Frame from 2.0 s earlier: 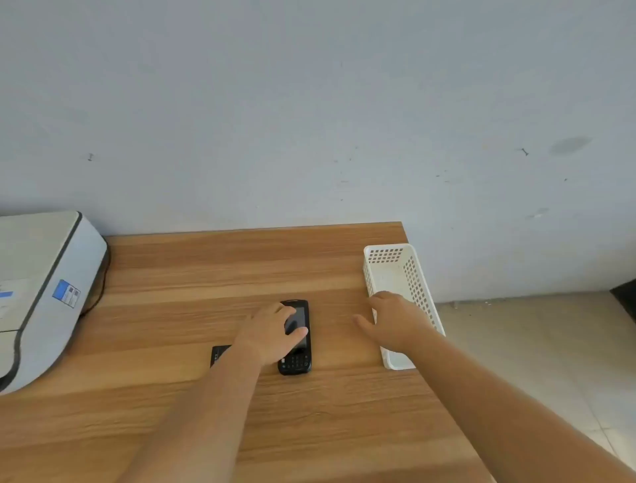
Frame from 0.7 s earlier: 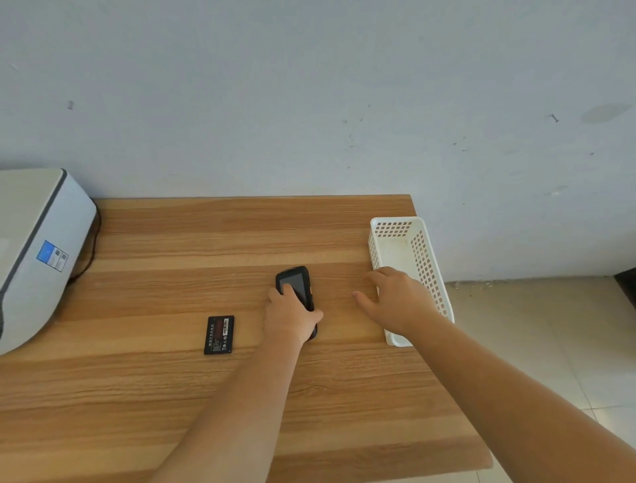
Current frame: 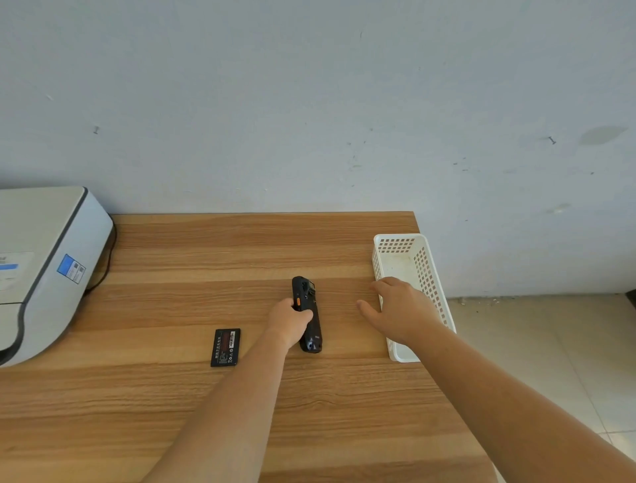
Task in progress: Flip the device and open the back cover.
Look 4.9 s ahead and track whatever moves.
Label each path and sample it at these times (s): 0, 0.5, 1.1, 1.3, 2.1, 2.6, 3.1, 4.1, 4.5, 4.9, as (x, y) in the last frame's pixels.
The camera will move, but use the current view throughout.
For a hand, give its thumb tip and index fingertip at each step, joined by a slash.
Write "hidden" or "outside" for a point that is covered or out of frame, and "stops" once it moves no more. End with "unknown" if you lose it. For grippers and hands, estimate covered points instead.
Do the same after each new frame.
black back cover: (313, 324) (301, 327) stops
left hand: (309, 313)/(307, 308) (304, 332)/(292, 320) (292, 307)/(279, 290) (281, 311)/(269, 298) (281, 303)/(283, 290) (287, 298)/(289, 295) (286, 298)/(286, 298) (286, 295)/(284, 296) (292, 305)/(289, 293) (292, 314)/(290, 287)
right hand: (358, 297)/(371, 281) (356, 296)/(368, 279) (329, 297)/(340, 283) (314, 306)/(324, 294) (310, 303)/(312, 291) stops

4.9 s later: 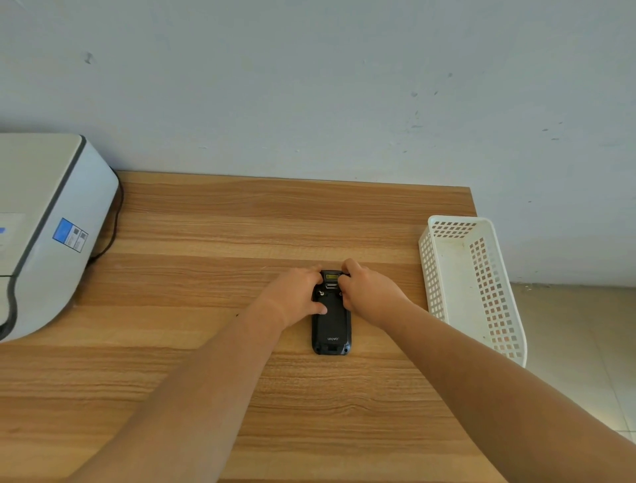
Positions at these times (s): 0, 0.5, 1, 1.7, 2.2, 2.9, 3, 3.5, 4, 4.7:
left hand: (326, 305)/(323, 272) (326, 307)/(321, 274) (326, 306)/(322, 274) (320, 285)/(318, 287) (320, 285)/(316, 284) (321, 293)/(322, 278) (327, 309)/(320, 277) stops

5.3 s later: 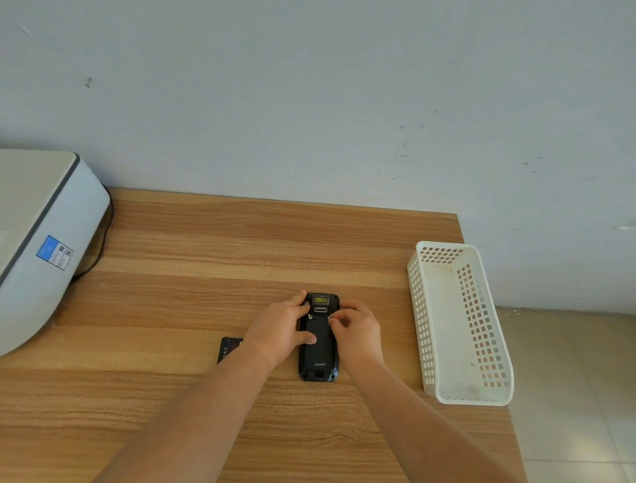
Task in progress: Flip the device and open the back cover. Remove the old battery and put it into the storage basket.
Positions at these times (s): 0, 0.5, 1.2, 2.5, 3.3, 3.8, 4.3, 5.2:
black back cover: (320, 346) (320, 346) (316, 346) (317, 345) (319, 348) (316, 348) (310, 340) (374, 351)
left hand: (316, 334)/(308, 295) (320, 341)/(308, 293) (322, 370)/(302, 303) (321, 372)/(299, 307) (322, 370)/(300, 302) (320, 371)/(298, 307) (285, 370)/(276, 338) (301, 362)/(285, 365)
right hand: (336, 317)/(330, 319) (330, 320)/(330, 312) (314, 329)/(324, 310) (312, 301)/(319, 286) (319, 323)/(323, 311) (307, 334)/(321, 309) (303, 336)/(326, 310) (359, 341)/(374, 318)

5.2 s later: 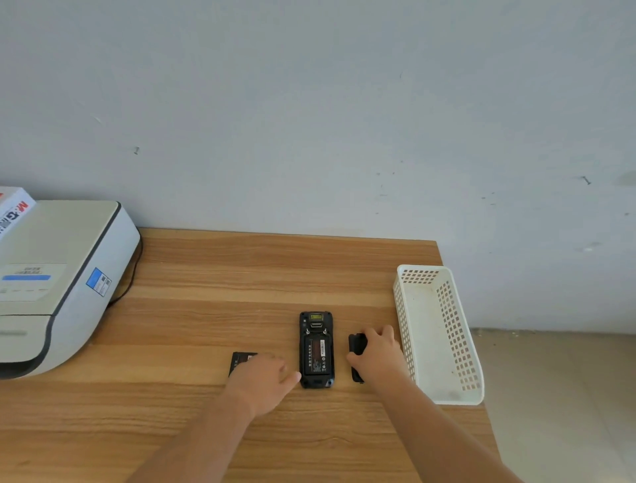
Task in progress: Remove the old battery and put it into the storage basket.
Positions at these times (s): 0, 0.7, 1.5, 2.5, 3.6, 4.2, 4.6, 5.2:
black back cover: (358, 354) (367, 370) stops
black battery with red and white label: (317, 355) (317, 355) (313, 355) (311, 346) (421, 315) (427, 338) (418, 348) (420, 350)
left hand: (300, 367)/(287, 373) (292, 368)/(278, 374) (287, 369)/(272, 368) (281, 356)/(272, 344) (314, 345)/(298, 353) (315, 356)/(303, 357) (307, 363)/(295, 369) (309, 359)/(297, 358)
right hand: (350, 350)/(363, 332) (325, 350)/(328, 319) (317, 367)/(311, 338) (304, 354)/(317, 334) (407, 315)/(427, 295) (416, 340)/(430, 322) (410, 347)/(421, 333) (410, 341)/(421, 328)

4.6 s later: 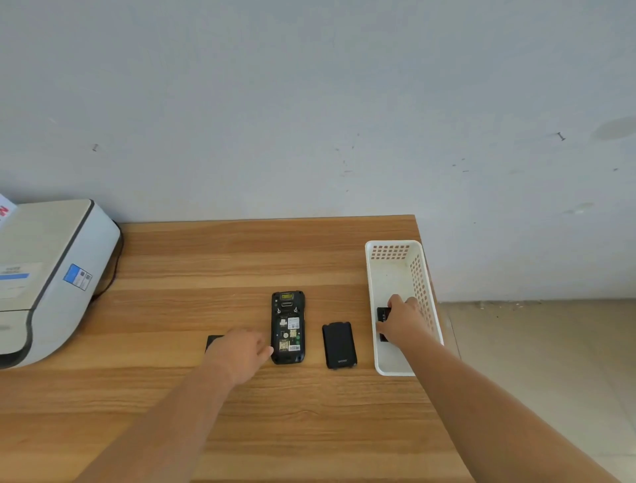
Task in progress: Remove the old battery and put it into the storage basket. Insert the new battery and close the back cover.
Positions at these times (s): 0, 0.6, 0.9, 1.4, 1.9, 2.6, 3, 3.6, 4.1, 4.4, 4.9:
black battery with red and white label: (213, 343) (213, 343) (213, 343) (213, 343) (213, 343) (217, 353) (222, 347) (283, 336) stops
left hand: (272, 342)/(261, 348) (273, 338)/(265, 337) (273, 320)/(266, 317) (239, 313)/(236, 307) (226, 327)/(222, 322) (208, 374)/(221, 328) (219, 362)/(225, 320) (278, 352)/(286, 321) (281, 345)/(287, 317) (285, 345)/(289, 315) (268, 357)/(281, 338)
right hand: (379, 322)/(390, 308) (379, 316)/(392, 303) (381, 273)/(387, 270) (300, 294)/(309, 280) (296, 319)/(304, 300) (313, 329)/(321, 310) (311, 327)/(319, 305) (321, 326)/(326, 311) (319, 327)/(324, 314) (317, 328)/(321, 316) (301, 363)/(288, 335)

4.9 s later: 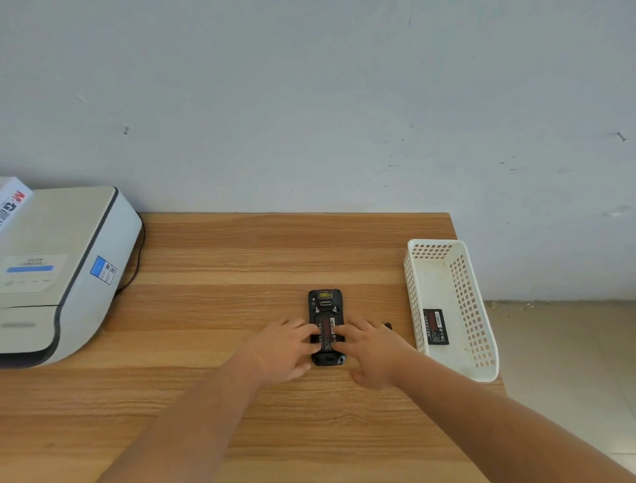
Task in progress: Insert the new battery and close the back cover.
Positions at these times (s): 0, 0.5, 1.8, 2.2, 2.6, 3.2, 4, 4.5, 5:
black back cover: (388, 327) hidden (334, 335) (324, 319) (328, 328) (328, 333) (327, 336) stops
black battery with red and white label: (327, 333) (327, 334) hidden (327, 347) hidden hidden hidden hidden hidden
left hand: (314, 360)/(323, 339) (317, 356)/(321, 334) (322, 321)/(319, 323) (312, 312)/(310, 314) (320, 318)/(315, 316) (320, 330)/(314, 327) (319, 331)/(306, 324) (318, 317)/(310, 315) (318, 317)/(311, 314)
right hand: (349, 367)/(331, 337) (344, 360)/(331, 329) (342, 318)/(336, 309) (334, 317)/(339, 306) (336, 322)/(341, 308) (335, 330)/(340, 317) (333, 336)/(342, 319) (334, 317)/(345, 317) (334, 319)/(344, 317)

